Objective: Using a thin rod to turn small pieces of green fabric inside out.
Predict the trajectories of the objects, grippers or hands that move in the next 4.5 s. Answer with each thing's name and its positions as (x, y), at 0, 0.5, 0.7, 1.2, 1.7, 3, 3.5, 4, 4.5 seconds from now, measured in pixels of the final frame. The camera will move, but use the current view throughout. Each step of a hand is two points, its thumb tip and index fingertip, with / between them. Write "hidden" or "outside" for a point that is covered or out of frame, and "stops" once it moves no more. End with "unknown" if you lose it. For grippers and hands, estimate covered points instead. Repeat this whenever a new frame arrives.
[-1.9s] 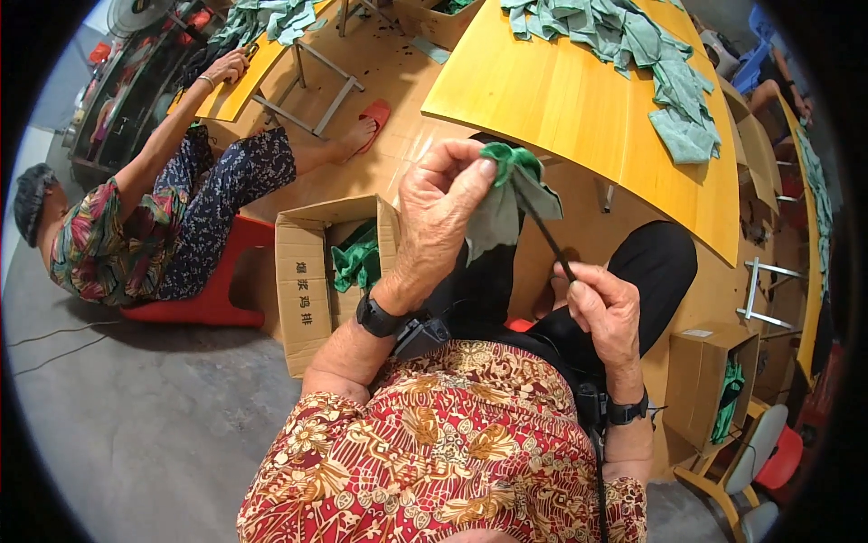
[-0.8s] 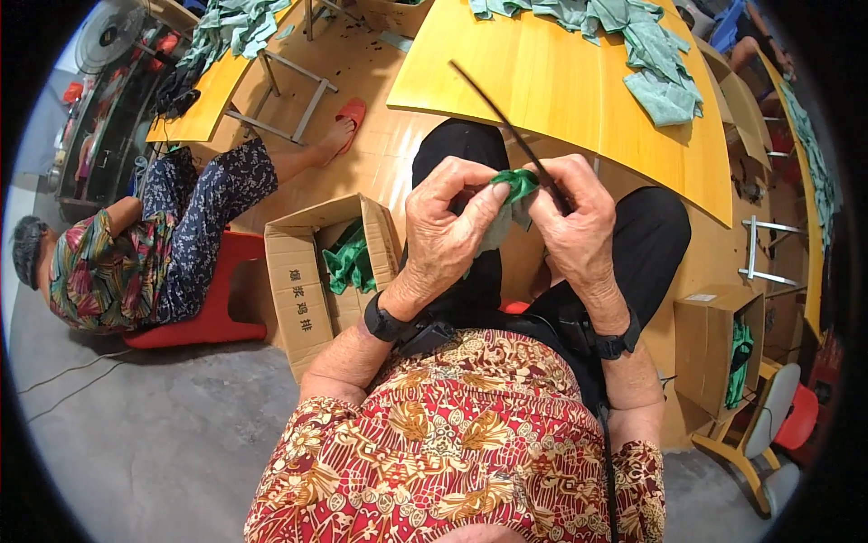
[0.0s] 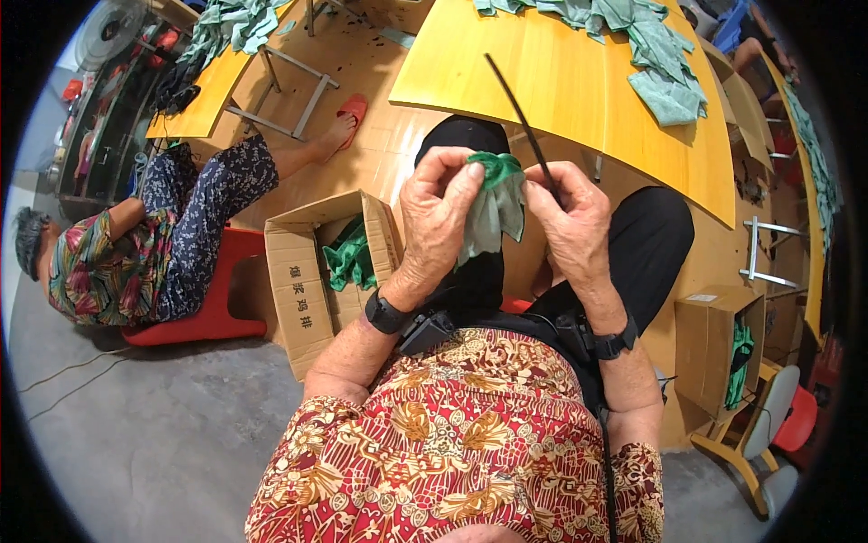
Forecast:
green fabric piece: (495, 197) (474, 180) (483, 179) (502, 194) (485, 188) (494, 176) (484, 196) (471, 182) (480, 175)
thin black rod: (529, 133) (530, 209) (532, 206) (539, 213) (542, 215) (538, 218) (539, 224) (545, 214) (540, 226)
left hand: (478, 169)/(480, 166) (448, 152)/(453, 149) (465, 160)/(464, 148) (499, 188)/(493, 158) (463, 162)/(477, 158) (501, 183)/(502, 146) (471, 174)/(477, 169) (469, 166)/(474, 155) (472, 162)/(494, 160)
right hand: (531, 190)/(534, 181) (565, 256)/(555, 223) (565, 252)/(555, 219) (564, 256)/(558, 226) (575, 254)/(569, 224) (549, 248)/(543, 221) (568, 266)/(559, 235) (587, 268)/(578, 237) (574, 265)/(564, 236)

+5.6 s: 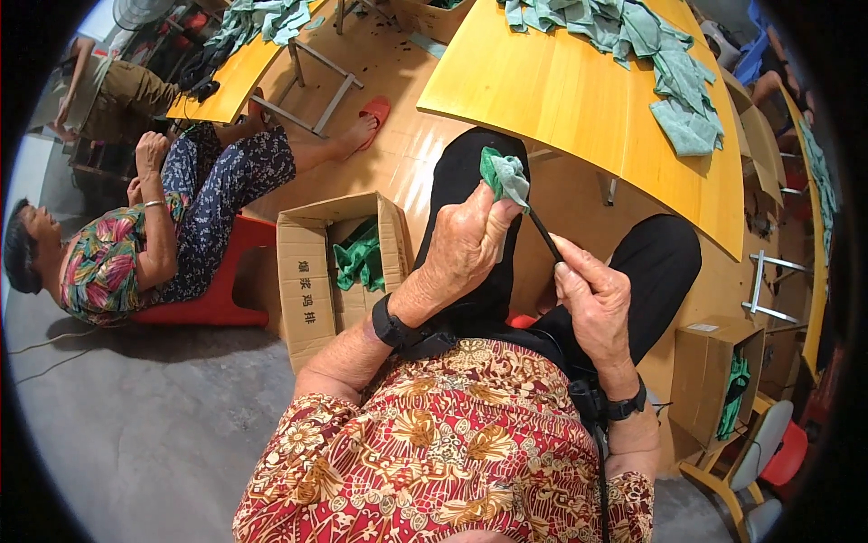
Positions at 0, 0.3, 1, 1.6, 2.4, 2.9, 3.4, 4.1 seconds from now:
green fabric piece: (505, 176) (488, 182) (487, 190) (509, 185) (510, 217) (496, 185) (509, 195) (495, 184)
thin black rod: (545, 235) (530, 234) (542, 250) (546, 245) (552, 264) (529, 244) (540, 242) (537, 242)
left hand: (516, 201)/(516, 167) (470, 160)/(511, 156) (473, 167)/(492, 159) (501, 176)/(512, 159) (541, 245)/(553, 199) (519, 212)/(529, 180) (492, 187)/(501, 172) (517, 211)/(532, 177)
right hand: (557, 271)/(551, 239) (552, 280)/(546, 239) (580, 305)/(571, 268) (574, 292)/(567, 257) (571, 295)/(559, 263) (544, 285)/(533, 255) (561, 289)/(558, 253) (566, 290)/(555, 252)

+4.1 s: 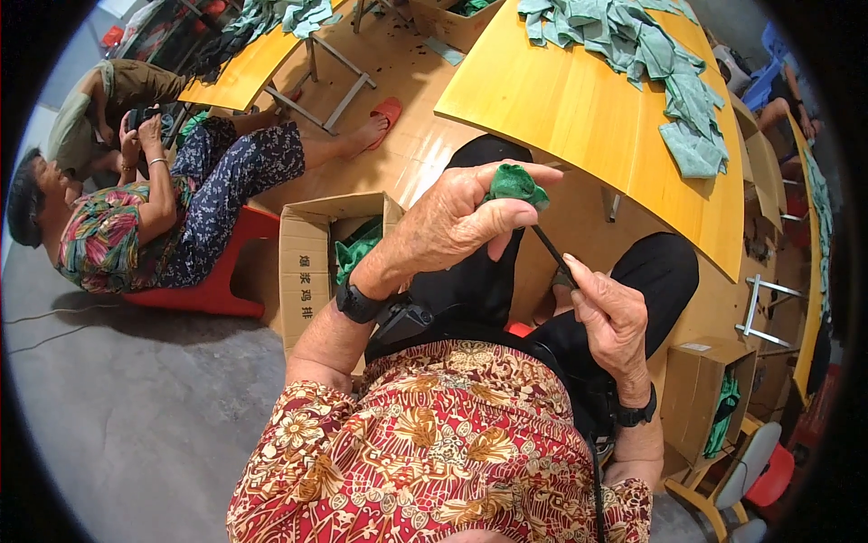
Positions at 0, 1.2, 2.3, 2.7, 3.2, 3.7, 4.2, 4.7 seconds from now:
green fabric piece: (517, 187) (502, 195) (514, 192) (500, 192) (502, 197) (496, 202) (505, 205) (493, 197)
thin black rod: (551, 248) (541, 256) (549, 244) (543, 252) (536, 258) (534, 262) (545, 249) (540, 253)
left hand: (537, 214)/(551, 183) (525, 228)/(532, 215) (524, 231)/(513, 224) (482, 177)/(494, 161) (499, 207)/(509, 176) (484, 188)/(491, 175) (488, 194)/(485, 192) (464, 167)/(489, 151)
right hand: (576, 297)/(568, 259) (550, 288)/(546, 254) (559, 271)/(552, 245) (557, 281)/(549, 255) (550, 290)/(542, 265) (549, 294)/(541, 271) (556, 283)/(551, 258) (554, 289)/(553, 260)

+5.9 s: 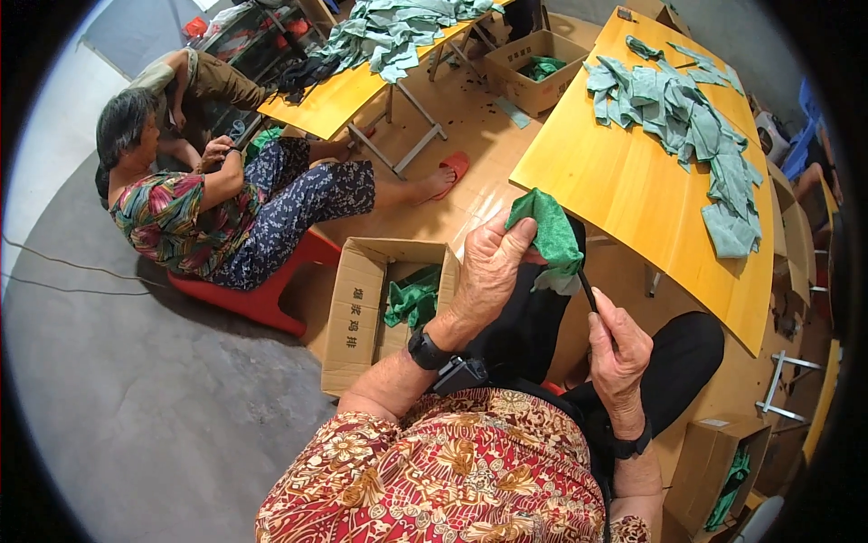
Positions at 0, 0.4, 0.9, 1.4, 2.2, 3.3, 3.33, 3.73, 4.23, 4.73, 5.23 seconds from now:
green fabric piece: (551, 235) (544, 239) (533, 235) (539, 249) (527, 240) (577, 278) (576, 273) (541, 238) (516, 219) (516, 217) (563, 250)
thin black rod: (585, 284) (577, 290) (573, 294) (575, 300) (575, 294) (629, 203) (630, 203) (601, 215) (572, 290) (568, 286) (593, 297)
left hand: (531, 222)/(547, 214) (532, 224)/(550, 211) (518, 222)/(530, 212) (527, 237)/(536, 230) (516, 223)/(529, 222) (576, 289)/(587, 262) (577, 288)/(587, 261) (534, 232)/(550, 226) (508, 211)/(520, 201) (516, 217)/(527, 207) (570, 263)/(578, 246)
right hand: (596, 316)/(598, 291) (586, 320)/(584, 293) (588, 331)/(585, 304) (588, 328)/(585, 300) (598, 332)/(594, 309) (602, 256)/(602, 257) (602, 254)/(602, 254) (617, 283)/(614, 241) (602, 350)/(596, 317) (593, 340)/(588, 306) (594, 322)/(599, 289)

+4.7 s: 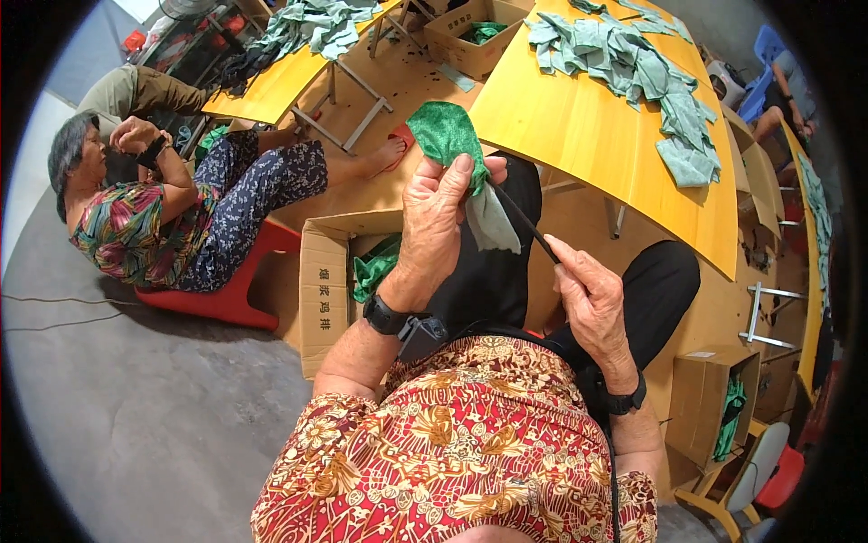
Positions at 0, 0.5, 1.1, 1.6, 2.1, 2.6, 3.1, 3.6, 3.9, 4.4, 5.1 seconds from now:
green fabric piece: (462, 159) (515, 185) (515, 192) (517, 210) (507, 223) (485, 210) (471, 158) (529, 195) (546, 151) (526, 154) (521, 195)
thin black rod: (526, 223) (553, 230) (554, 232) (559, 245) (549, 249) (549, 246) (563, 229) (532, 127) (588, 119) (580, 121) (574, 147)
left hand: (463, 158)/(473, 148) (523, 197)/(529, 180) (500, 183)/(500, 175) (504, 198)/(509, 190) (492, 199)/(501, 201) (460, 180)/(472, 182) (432, 131)/(443, 132) (529, 169)/(535, 168) (533, 205)/(530, 179) (521, 214)/(526, 198) (505, 212)/(501, 201)
right hand: (561, 273)/(550, 239) (558, 255)/(558, 222) (564, 256)/(560, 225) (564, 263)/(556, 234) (559, 269)/(548, 241) (564, 271)/(562, 257) (576, 263)/(580, 268) (536, 198)/(532, 179) (554, 149)/(555, 151) (538, 158)/(544, 158) (548, 175)/(541, 167)

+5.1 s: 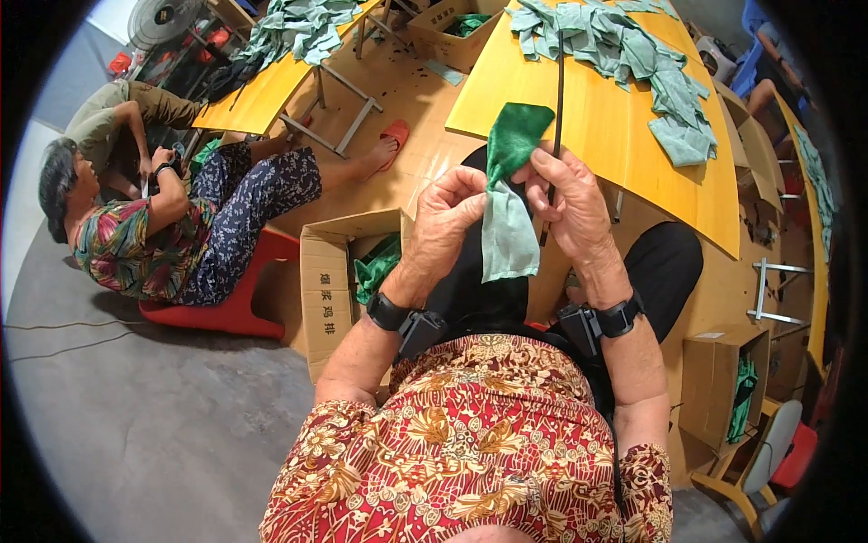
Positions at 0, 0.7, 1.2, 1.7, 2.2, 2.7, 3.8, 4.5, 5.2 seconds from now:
green fabric piece: (507, 183) (500, 230) (491, 204) (500, 211) (499, 208) (505, 210) (498, 202) (489, 200) (493, 193)
thin black rod: (559, 129) (519, 157) (497, 183) (533, 242) (532, 235) (528, 226) (536, 242) (526, 232) (533, 224)
left hand: (492, 202)/(488, 191) (492, 216)/(491, 211) (480, 208)/(475, 203) (486, 206)/(482, 203) (485, 206)/(484, 203) (495, 209)/(491, 209) (487, 198)/(488, 198) stops
right hand: (534, 160)/(527, 152) (506, 210)/(511, 212) (521, 218)/(516, 203) (569, 280)/(556, 255) (573, 274)/(560, 249) (557, 255)/(541, 232) (566, 274)/(552, 249) (566, 273)/(547, 243) (561, 253)/(542, 238)

